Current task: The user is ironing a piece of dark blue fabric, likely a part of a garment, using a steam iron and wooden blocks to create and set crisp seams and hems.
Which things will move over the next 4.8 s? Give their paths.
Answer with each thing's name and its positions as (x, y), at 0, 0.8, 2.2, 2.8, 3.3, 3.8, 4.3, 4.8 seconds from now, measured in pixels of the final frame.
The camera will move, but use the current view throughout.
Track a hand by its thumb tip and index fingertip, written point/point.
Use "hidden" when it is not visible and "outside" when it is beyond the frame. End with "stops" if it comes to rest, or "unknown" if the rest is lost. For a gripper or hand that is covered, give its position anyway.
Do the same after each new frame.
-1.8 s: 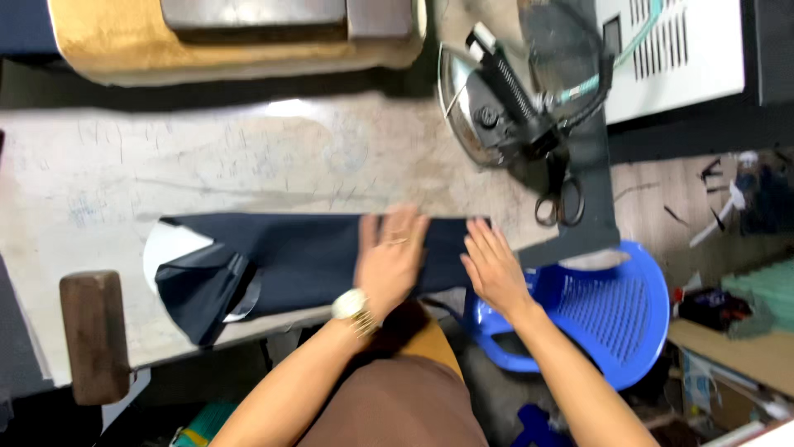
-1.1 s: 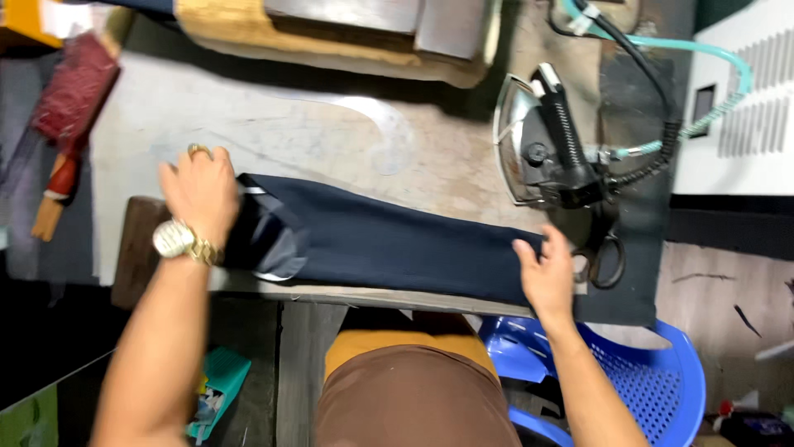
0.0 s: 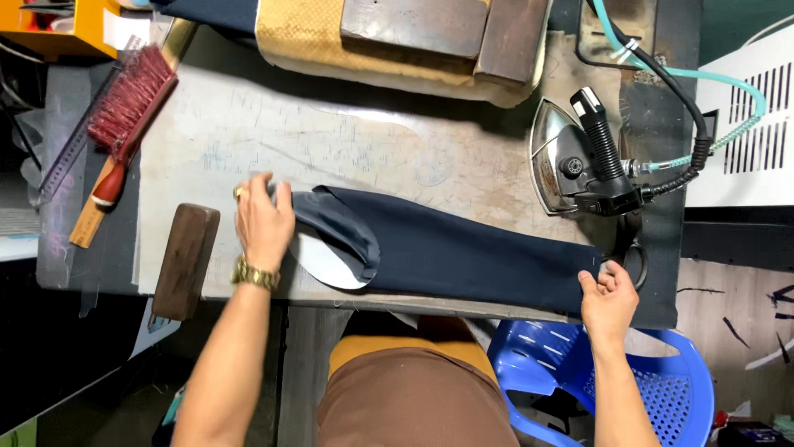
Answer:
navy sleeve with exposed lining: (434, 255) (422, 262) (399, 258) (384, 257) (392, 271) stops
dark wooden block: (413, 27) (413, 27) (413, 27) (413, 27) (413, 27) (413, 27) (413, 27) (399, 16)
dark wooden block: (514, 37) (514, 37) (514, 37) (514, 37) (514, 37) (514, 37) (514, 37) (520, 7)
left hand: (284, 187)/(274, 179) (303, 224)/(289, 227) (486, 265)/(492, 231) (530, 258)/(512, 258) (443, 242)/(429, 241) (422, 261)/(420, 221) (303, 211)/(292, 194) (411, 48)/outside
right hand: (583, 273)/(610, 263) (562, 272)/(589, 258) (506, 274)/(509, 257) (538, 261)/(542, 245) (537, 260)/(543, 243) (470, 278)/(472, 251) (499, 275)/(504, 260) outside

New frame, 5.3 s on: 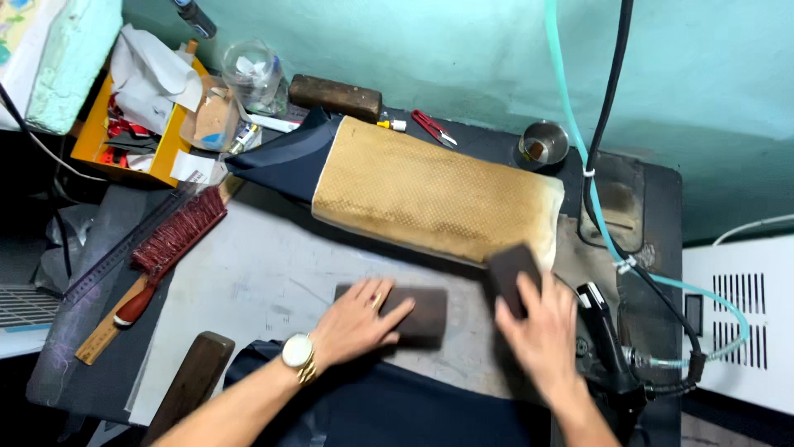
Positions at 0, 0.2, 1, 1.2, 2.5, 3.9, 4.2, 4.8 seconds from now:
navy sleeve piece: (285, 159) (285, 159) (285, 159) (404, 193) (405, 200) (385, 209) (387, 205) (403, 214)
dark wooden block: (392, 313) (366, 310) stops
dark wooden block: (519, 286) (477, 375) (486, 391) stops
dark padded sleeve board: hidden hidden (424, 251) (419, 248) (410, 260) (467, 240) (470, 220) (456, 185)
left hand: (397, 337)/(409, 299) (378, 319)/(370, 287) (265, 243)/(270, 241) (276, 182)/(289, 182) (200, 218)/(170, 198) (297, 129)/(291, 126) (344, 128)/(345, 131) (314, 135)/(315, 133)
right hand: (500, 304)/(518, 277) (465, 396)/(473, 365) (560, 268)/(544, 258) (540, 273)/(538, 260) (509, 295)/(516, 284) (553, 228)/(561, 216) (507, 235)/(514, 223) (549, 243)/(552, 219)

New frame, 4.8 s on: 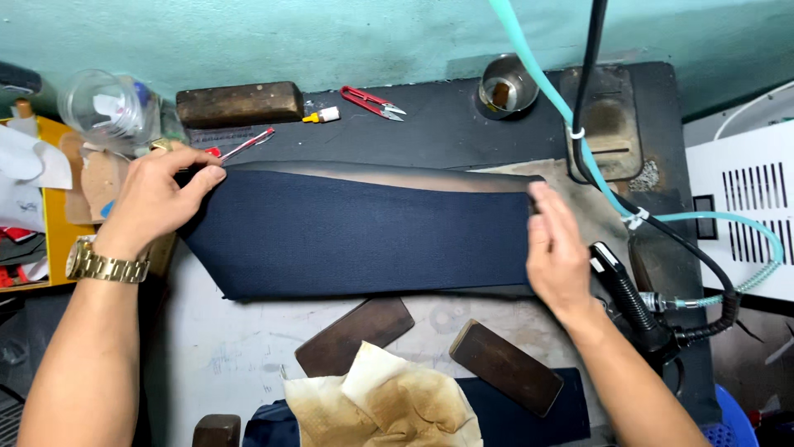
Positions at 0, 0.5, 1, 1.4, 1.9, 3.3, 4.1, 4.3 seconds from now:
scorched tan press cloth: (382, 404) (382, 404) (371, 438) outside (406, 428) (401, 226) (394, 244) (371, 251)
steam iron: (623, 304) (623, 304) (623, 304) (623, 304) (623, 304) (601, 300) (451, 231) (442, 232)
left hand: (218, 172)/(219, 166) (222, 169)/(215, 164) (362, 391)/(351, 360) (394, 423)/(400, 395) outside (244, 163)/(229, 140) (325, 278)/(311, 260) (261, 216)/(257, 198)
right hand: (537, 219)/(534, 189) (485, 230)/(494, 205) (397, 393)/(394, 378) (398, 421)/(389, 391) (508, 402)/(501, 395) (594, 296)/(621, 254) (438, 247)/(472, 233) (434, 250)/(464, 232)

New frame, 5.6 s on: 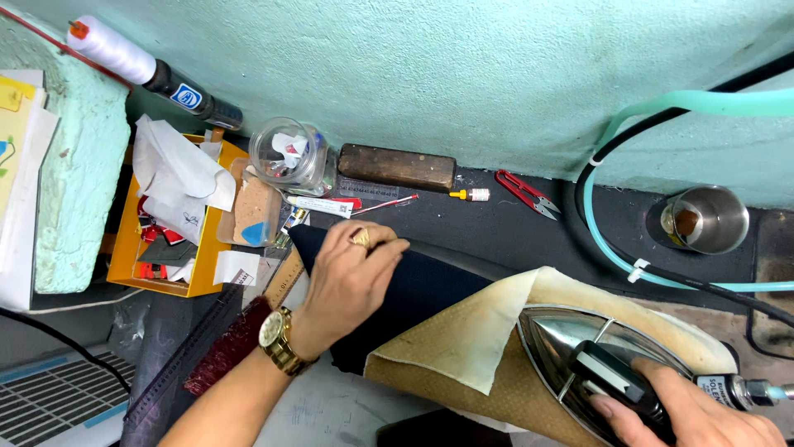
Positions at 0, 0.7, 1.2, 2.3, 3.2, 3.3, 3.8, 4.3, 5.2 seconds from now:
navy sleeve piece: (416, 288) (325, 246) stops
dark wooden block: (440, 433) (440, 433) (440, 433) (440, 433) (440, 433) (440, 433) (440, 433) (442, 439) (391, 311)
steam iron: (610, 379) (611, 373) (560, 359) (516, 334) (389, 354) (389, 374) (462, 319) (465, 322) (552, 360)
left hand: (399, 252)/(406, 243) (390, 266)/(399, 248) (371, 266)/(385, 242) (294, 232)/(331, 199) (295, 228)/(332, 197) (295, 229)/(333, 199) (283, 242)/(290, 198) outside/(455, 420) (379, 355)/(391, 306)
right hand: (604, 392)/(641, 366) (606, 393)/(637, 362) (536, 379)/(601, 374) (495, 307)/(557, 321) (358, 365)/(408, 334) (364, 403)/(407, 358) (441, 302)/(502, 298) (437, 287)/(503, 282) (509, 328)/(564, 331)

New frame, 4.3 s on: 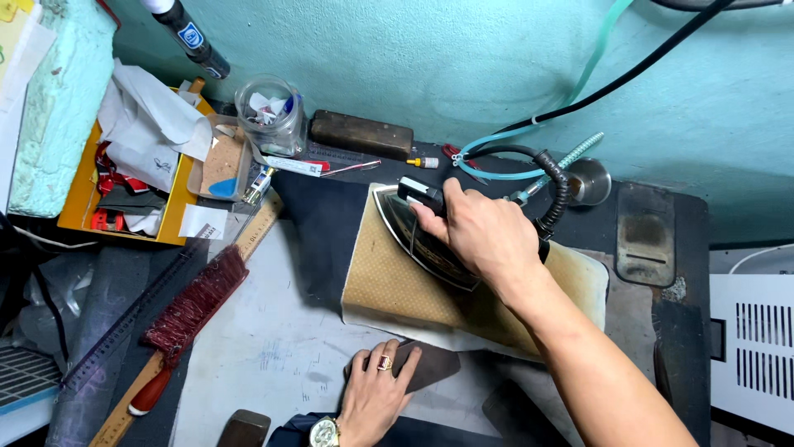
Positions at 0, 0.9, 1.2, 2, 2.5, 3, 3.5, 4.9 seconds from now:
dark wooden block: (404, 369) (371, 238) (418, 239) (407, 221) (407, 221) (407, 221) (407, 221) (418, 224)
dark wooden block: (521, 416) (521, 416) (521, 416) (521, 416) (535, 441) (533, 436) (535, 445) (540, 263)
steam iron: (437, 233) (485, 253) (545, 287) (546, 282) (516, 316) (537, 276) (537, 266) (642, 361)
left hand: (413, 394)/(417, 348) (365, 271)/(378, 226) (418, 265)/(437, 234) (412, 299)/(417, 274) outside outside/(556, 435) outside/(559, 440) (460, 246)/(469, 214)
right hand: (413, 212)/(462, 207) (469, 234)/(505, 241) (540, 270)/(576, 281) (535, 278)/(569, 270) (486, 324)/(520, 296) (519, 258)/(561, 252) (518, 242)/(555, 240) (662, 333)/(654, 361)

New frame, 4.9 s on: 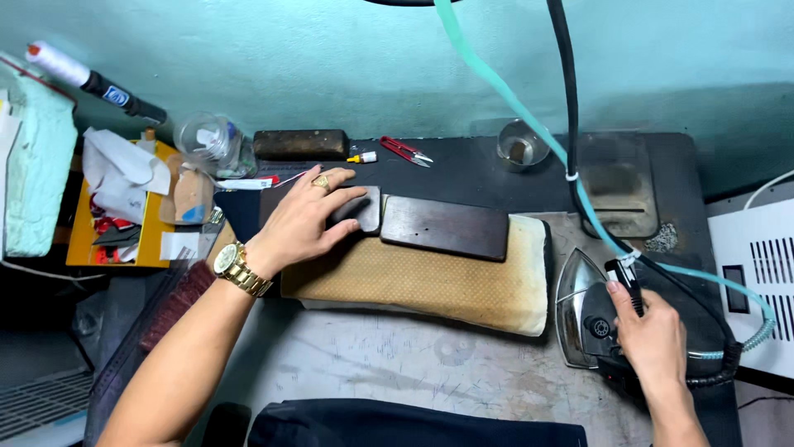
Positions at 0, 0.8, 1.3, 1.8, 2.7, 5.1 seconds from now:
navy sleeve with exposed lining: (416, 427) (416, 427) (416, 427) (415, 441) (398, 428) (507, 406)
left hand: (358, 224)/(364, 192) (336, 240)/(352, 201) (322, 289)/(320, 258) (368, 420)/(371, 391) (374, 358)/(383, 335) (498, 138)/(489, 144)
right hand: (612, 281)/(616, 314) (434, 251)/(435, 215) (443, 297)/(452, 274) outside (386, 385)/(388, 367) unknown

